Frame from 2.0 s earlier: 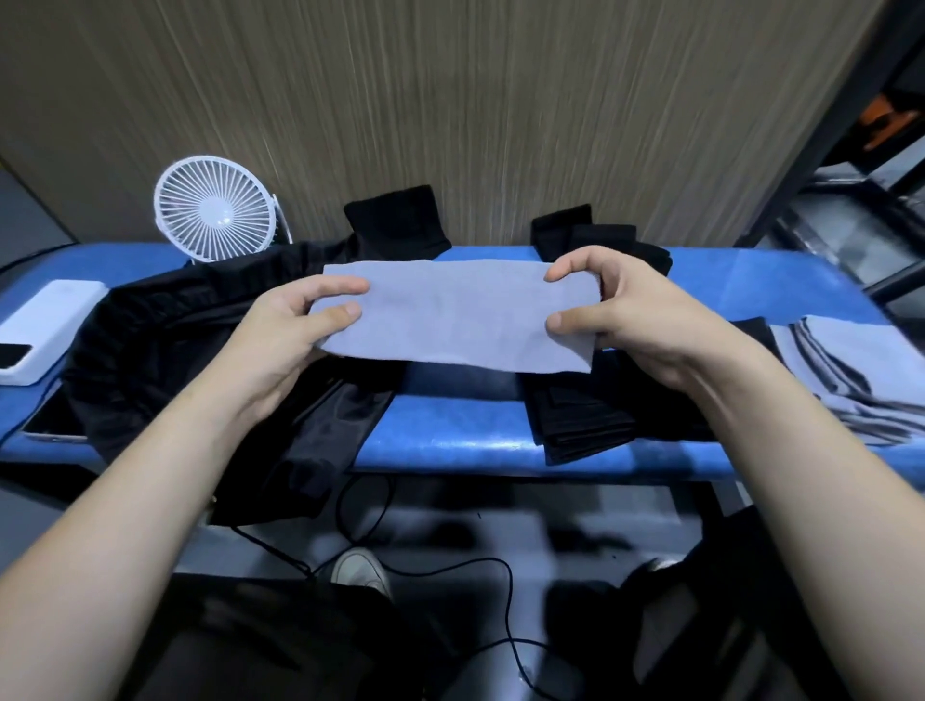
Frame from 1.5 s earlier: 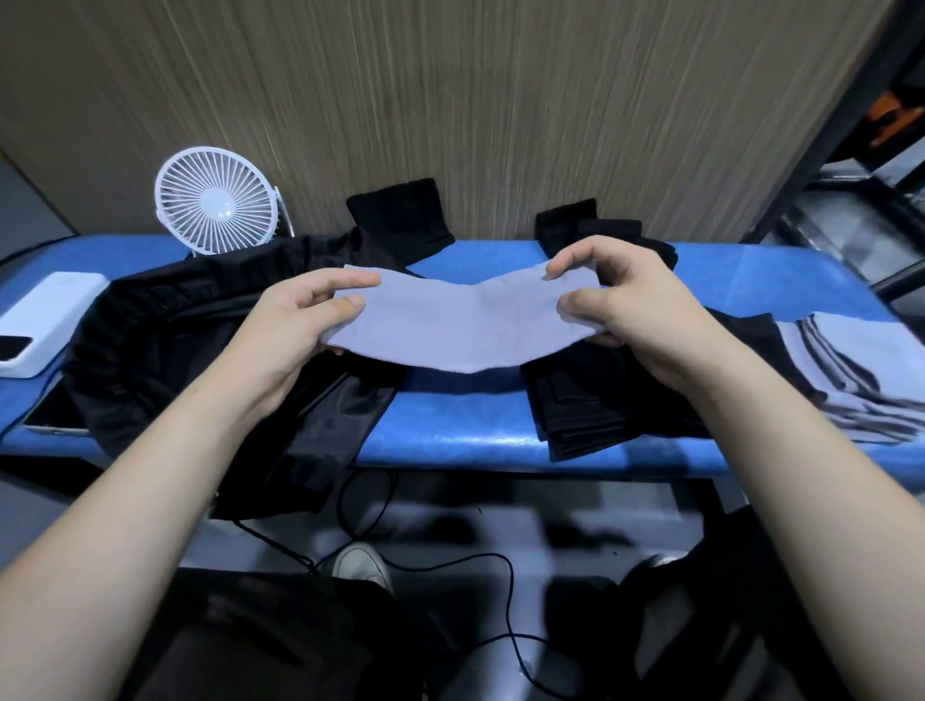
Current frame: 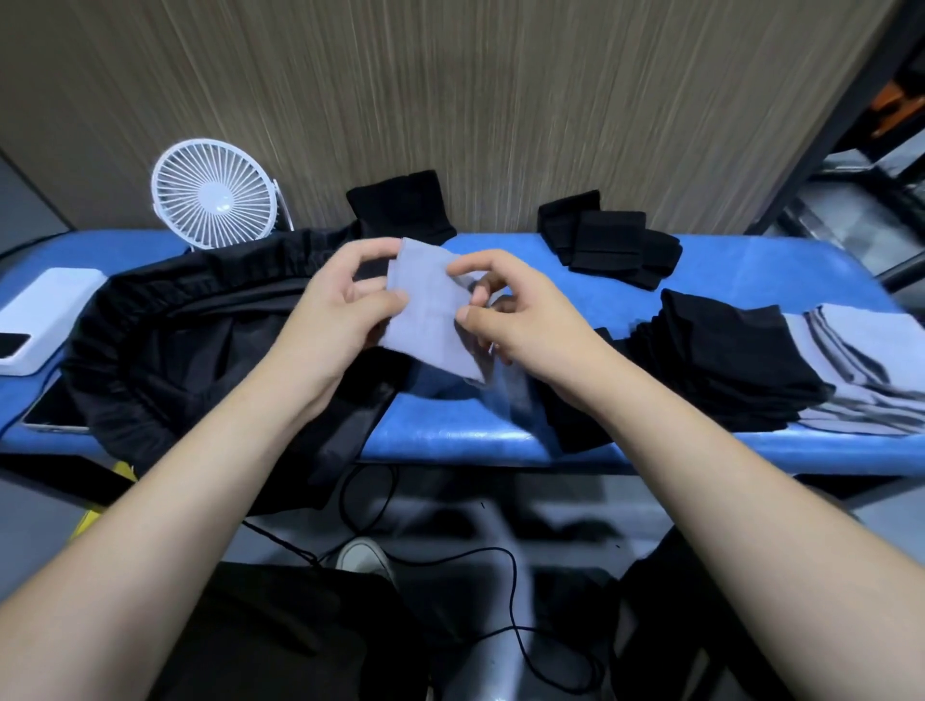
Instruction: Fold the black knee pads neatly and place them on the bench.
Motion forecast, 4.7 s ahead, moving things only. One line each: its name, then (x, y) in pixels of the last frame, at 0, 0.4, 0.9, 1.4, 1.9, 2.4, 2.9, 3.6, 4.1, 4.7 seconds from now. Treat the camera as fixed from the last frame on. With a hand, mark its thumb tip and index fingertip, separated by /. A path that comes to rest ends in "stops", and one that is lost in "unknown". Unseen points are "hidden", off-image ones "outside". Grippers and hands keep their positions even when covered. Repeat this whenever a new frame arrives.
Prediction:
light gray knee pad: (431, 308) (421, 258) (592, 226) (903, 270) (923, 344) (897, 351) (881, 357) (869, 341) stops
black knee pad: (400, 207) (400, 207) (400, 207) (400, 207) (400, 207) (400, 207) (400, 207) (400, 207) (410, 213) (455, 228)
left hand: (401, 299)/(408, 248) (369, 255)/(380, 210) (551, 227)/(554, 200) (853, 288)/(859, 248) (898, 351)/(882, 319) (879, 354)/(860, 327) (881, 353)/(856, 327) (575, 236)/(578, 234) (402, 242)/(388, 207) (435, 229)/(439, 226)
right hand: (464, 315)/(450, 277) (476, 284)/(474, 251) (641, 257)/(646, 206) outside outside outside outside/(904, 354) (696, 254)/(695, 245) (527, 257)/(528, 245) (500, 264)/(507, 246)

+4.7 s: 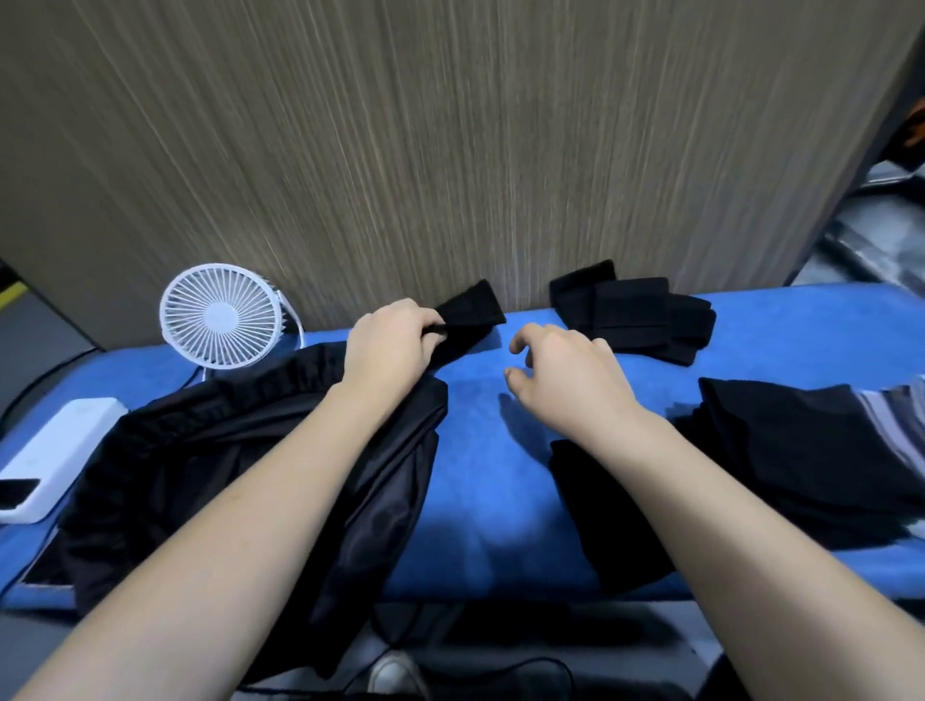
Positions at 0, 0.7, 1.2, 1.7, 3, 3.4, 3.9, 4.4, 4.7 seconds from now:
black knee pad: (460, 321) (499, 384) (528, 316) (486, 419) (437, 432) (427, 406) (549, 383) (904, 423) (878, 440)
left hand: (439, 326)/(444, 321) (454, 389)/(454, 359) (447, 320)/(432, 356) (404, 450)/(413, 404) (432, 405)/(429, 351) (394, 411)/(382, 320) (492, 372)/(507, 332) (813, 413)/(811, 356) (791, 419)/(808, 378)
right hand: (509, 362)/(515, 339) (530, 335)/(550, 334) (632, 275)/(653, 252) (568, 349)/(565, 353) (454, 396)/(451, 401) (466, 403)/(470, 353) (576, 386)/(574, 328) (896, 408)/(892, 366) (866, 428)/(859, 376)

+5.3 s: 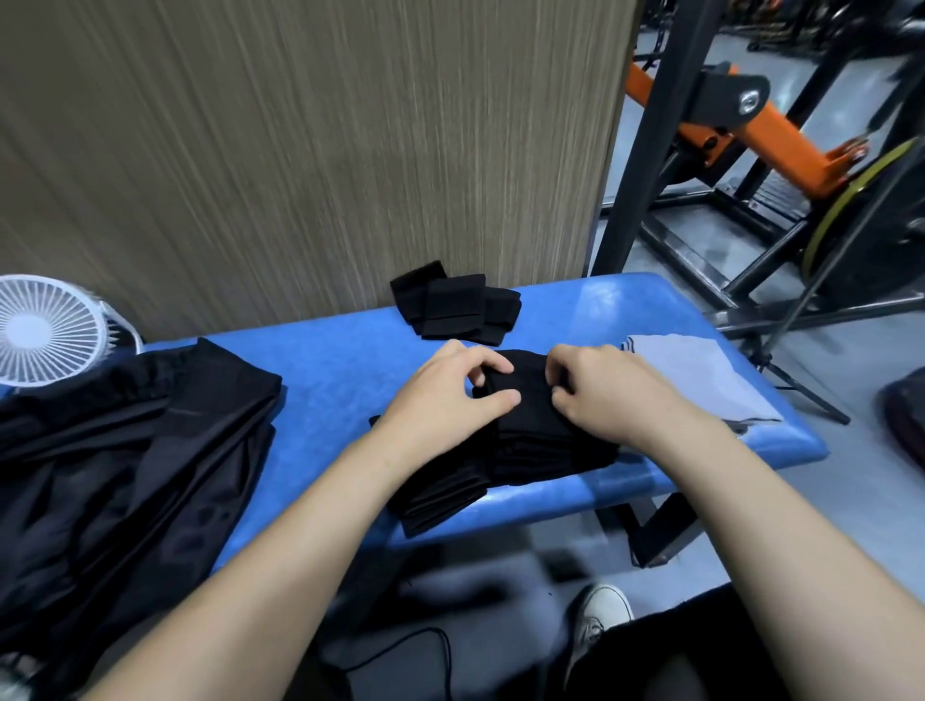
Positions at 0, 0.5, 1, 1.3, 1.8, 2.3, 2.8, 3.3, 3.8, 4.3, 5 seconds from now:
black wrap with strap: (454, 305) (450, 302) (439, 307) (427, 287) (389, 273) (318, 326) (261, 368) (262, 388) (224, 390) (248, 401) (269, 414)
left hand: (519, 393)/(514, 370) (430, 317)/(418, 307) (440, 319)/(417, 310) (430, 309)/(419, 307) (374, 302)/(345, 280) (287, 370)/(252, 285) (218, 375)/(185, 303) (218, 419)/(221, 339) (183, 434)/(205, 385) (227, 436)/(248, 386) (242, 424)/(241, 397)
right hand: (559, 385)/(554, 384) (472, 311)/(475, 291) (449, 316)/(458, 284) (439, 297)/(442, 269) (396, 262)/(410, 240) (328, 341)/(349, 323) (334, 318)/(317, 322) (361, 321)/(346, 319) (339, 338)/(317, 350) (302, 364)/(268, 386) (284, 398)/(288, 430)

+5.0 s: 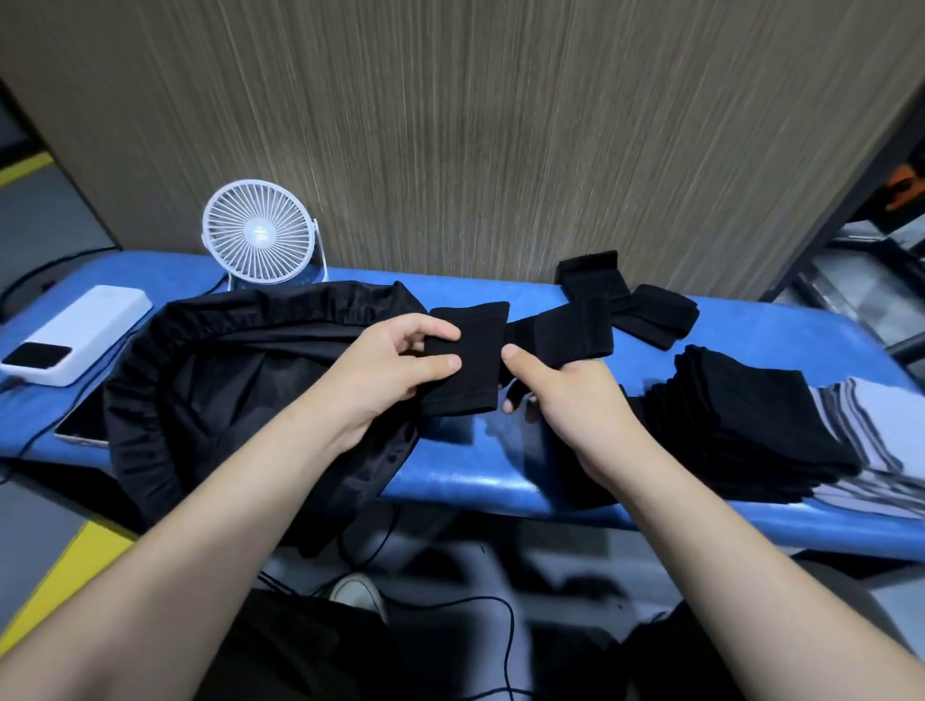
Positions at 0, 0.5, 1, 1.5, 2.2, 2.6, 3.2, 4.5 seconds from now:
black wrap with strap: (467, 358) (437, 356) (466, 378) (494, 376) (586, 431) (583, 440) (596, 457) (596, 457)
black wrap with strap: (658, 314) (658, 314) (658, 314) (658, 314) (658, 314) (658, 314) (658, 310) (603, 255)
left hand: (457, 362)/(461, 337) (438, 350)/(422, 288) (473, 341)/(488, 351) (479, 354)/(491, 335) (583, 402)/(569, 362) (584, 416)/(575, 382) (608, 324)/(615, 317) (579, 269)/(574, 259)
right hand: (508, 348)/(500, 378) (535, 350)/(535, 328) (473, 373)/(481, 348) (483, 438)/(490, 326) (603, 483)/(570, 383) (605, 502)/(566, 393) (679, 326)/(686, 299) (637, 277)/(646, 230)

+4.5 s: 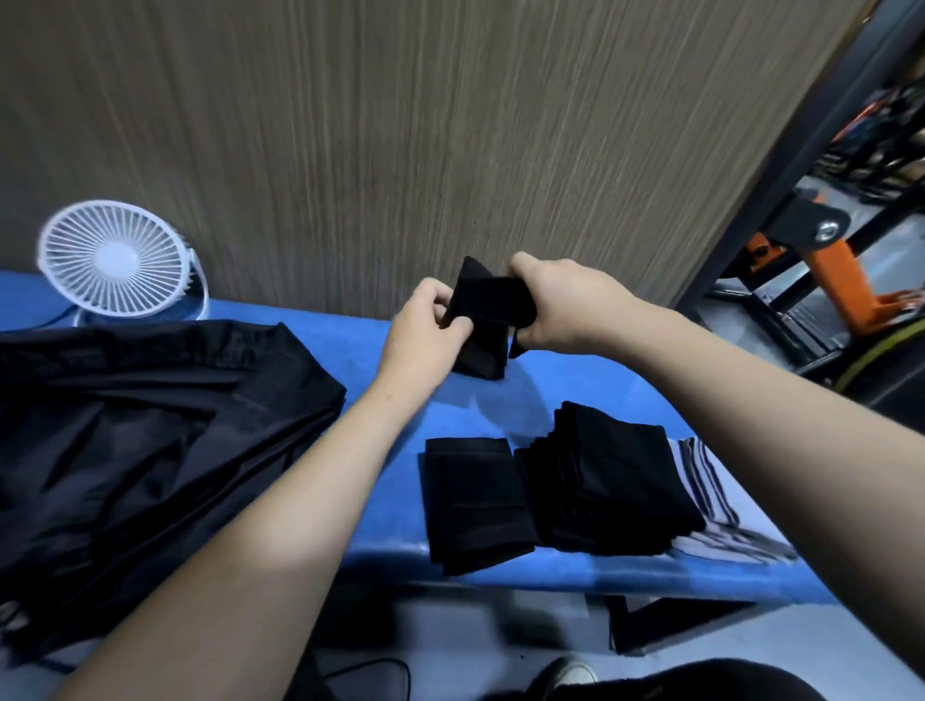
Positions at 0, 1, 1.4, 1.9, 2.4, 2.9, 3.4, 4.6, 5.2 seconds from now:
black wrap with strap: (484, 311) (286, 401) (315, 393) (322, 382) (340, 378) (351, 383) (341, 394) (472, 477) (469, 486)
left hand: (463, 322)/(458, 312) (236, 404)/(292, 367) (277, 401)/(299, 349) (289, 378)/(296, 347) (308, 380)/(303, 346) (333, 397)/(341, 374) (347, 398)/(349, 383) (462, 453)/(456, 418) (447, 457)/(414, 436)
right hand: (516, 333)/(523, 289) (324, 446)/(378, 386) (341, 422)/(380, 387) (362, 431)/(391, 390) (361, 429)/(378, 373) (355, 425)/(362, 356) (340, 433)/(354, 347) (496, 458)/(489, 434) (466, 476)/(459, 432)

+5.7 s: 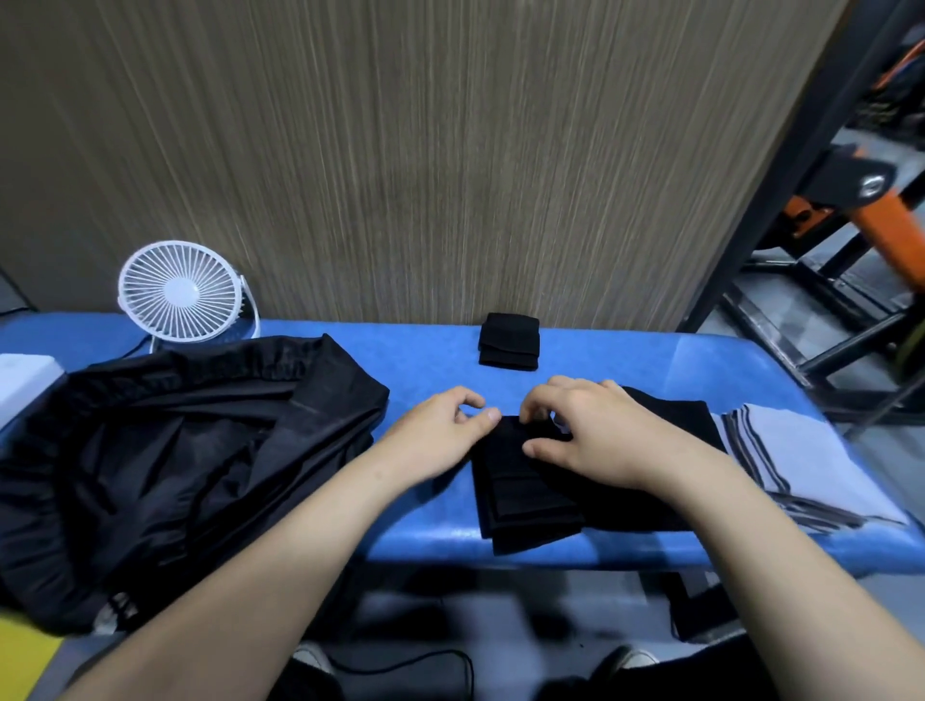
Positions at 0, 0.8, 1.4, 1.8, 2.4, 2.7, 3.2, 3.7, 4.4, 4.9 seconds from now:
black wrap with strap: (509, 341) (508, 342) (484, 329) (445, 326) (428, 380) (434, 372) (448, 381) (444, 388) (464, 392) (464, 400)
left hand: (498, 406)/(489, 408) (488, 349)/(476, 347) (477, 367)/(475, 344) (426, 336)/(432, 335) (418, 355)/(427, 352) (424, 334)/(449, 355) (448, 370)/(443, 365) (456, 380)/(431, 325) (440, 411)/(468, 323) (474, 400)/(469, 334)
right hand: (518, 442)/(520, 415) (512, 355)/(516, 322) (508, 320)/(496, 322) (501, 298)/(491, 312) (520, 278)/(508, 325) (534, 287)/(514, 329) (480, 357)/(490, 377) (461, 357)/(485, 368) (449, 365)/(471, 358) (473, 361)/(461, 357)

